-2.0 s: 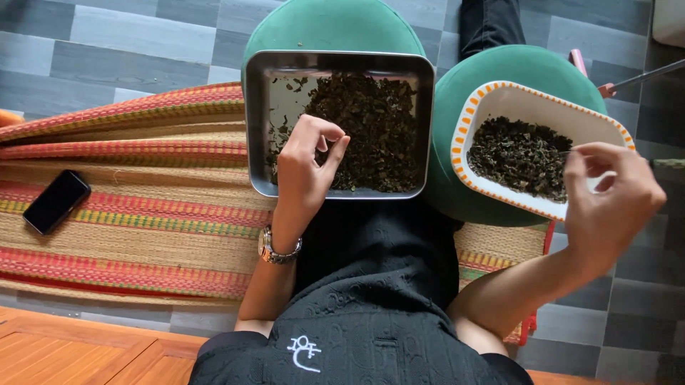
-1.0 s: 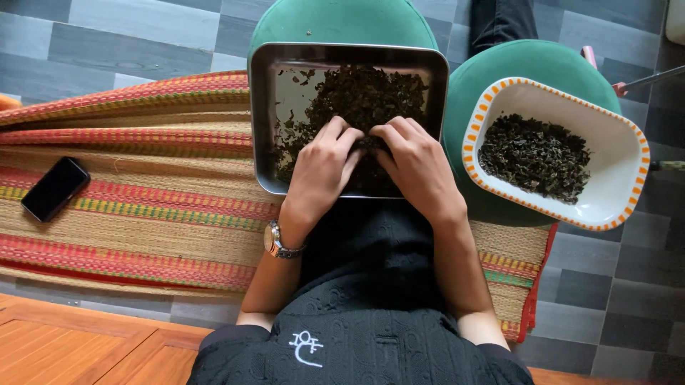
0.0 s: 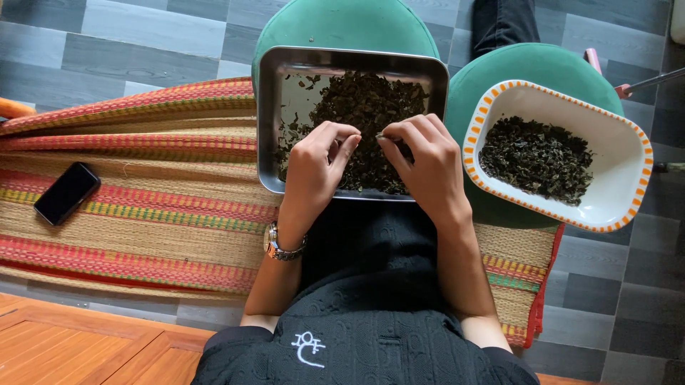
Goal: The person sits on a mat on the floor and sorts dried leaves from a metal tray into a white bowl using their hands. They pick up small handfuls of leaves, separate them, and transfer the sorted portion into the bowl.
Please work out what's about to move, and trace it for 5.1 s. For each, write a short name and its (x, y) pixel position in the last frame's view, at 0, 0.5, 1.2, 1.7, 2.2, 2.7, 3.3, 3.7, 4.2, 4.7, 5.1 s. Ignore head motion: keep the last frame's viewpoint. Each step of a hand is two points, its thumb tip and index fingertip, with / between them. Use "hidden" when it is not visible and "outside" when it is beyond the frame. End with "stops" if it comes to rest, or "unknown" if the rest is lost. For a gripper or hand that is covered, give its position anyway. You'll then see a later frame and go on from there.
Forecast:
pinch of dried leaves: (379, 136) (367, 138) (370, 139) (370, 141) (366, 135) (375, 143) (367, 147) (366, 143) (371, 142) (509, 132) hidden
left hand: (358, 136)/(359, 135) (362, 133)/(346, 153) (365, 142)/(369, 133) (368, 142)/(369, 139) (359, 136)/(360, 138) (353, 132)/(347, 136) (357, 133)/(351, 135) (372, 147)/(365, 149) (357, 136)/(355, 140) (346, 137)/(344, 130) (332, 146)/(347, 145)
right hand: (382, 136)/(386, 133) (370, 161)/(372, 138) (373, 142)/(371, 132) (373, 140)/(369, 134) (375, 139)/(370, 134) (378, 142)/(377, 140) (372, 145)/(373, 141) (370, 141)/(369, 137) (374, 140)/(372, 137) (509, 136)/(518, 126) (574, 145)/(575, 138)

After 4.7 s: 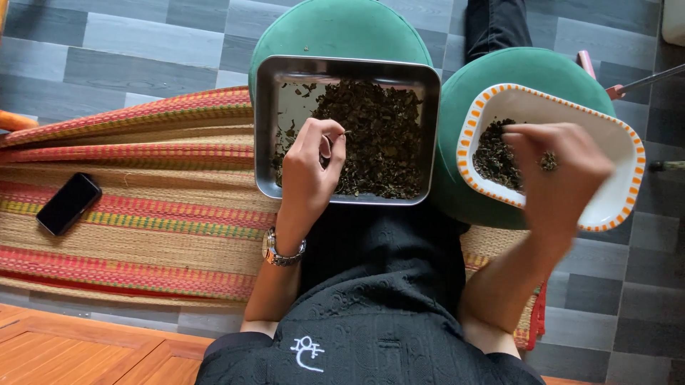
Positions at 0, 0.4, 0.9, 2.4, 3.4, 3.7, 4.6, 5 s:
left hand: (344, 141)/(341, 134) (330, 150)/(345, 148) (329, 142)/(343, 137) (361, 162)/(360, 147) (368, 169)/(364, 145) (359, 161)/(366, 141) (370, 150)/(370, 146) (370, 153)/(371, 147)
right hand: (505, 137)/(513, 127) (570, 144)/(571, 138) (546, 141)/(553, 134) (375, 165)/(374, 142) (380, 169)/(379, 147) (377, 160)/(374, 148) (375, 147)/(373, 144) (371, 153)/(373, 148)

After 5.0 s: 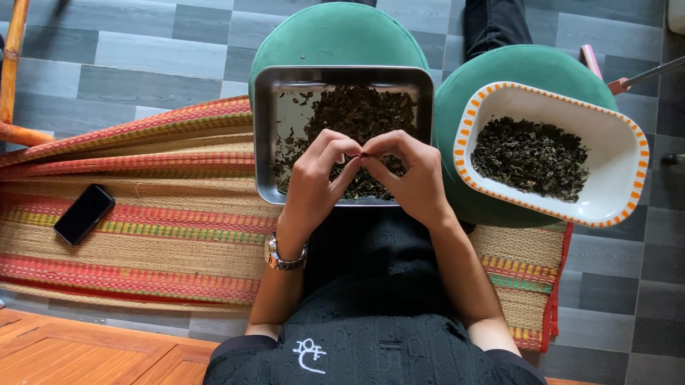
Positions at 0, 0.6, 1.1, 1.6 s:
pinch of dried leaves: (362, 154) (365, 156) (381, 150) hidden
left hand: (363, 157)/(363, 151) (361, 155)/(362, 152) (347, 145)/(346, 146) (347, 145)/(346, 148)
right hand: (364, 157)/(366, 152) (372, 152)/(371, 153) (383, 148)/(384, 145) (364, 166)/(370, 163)

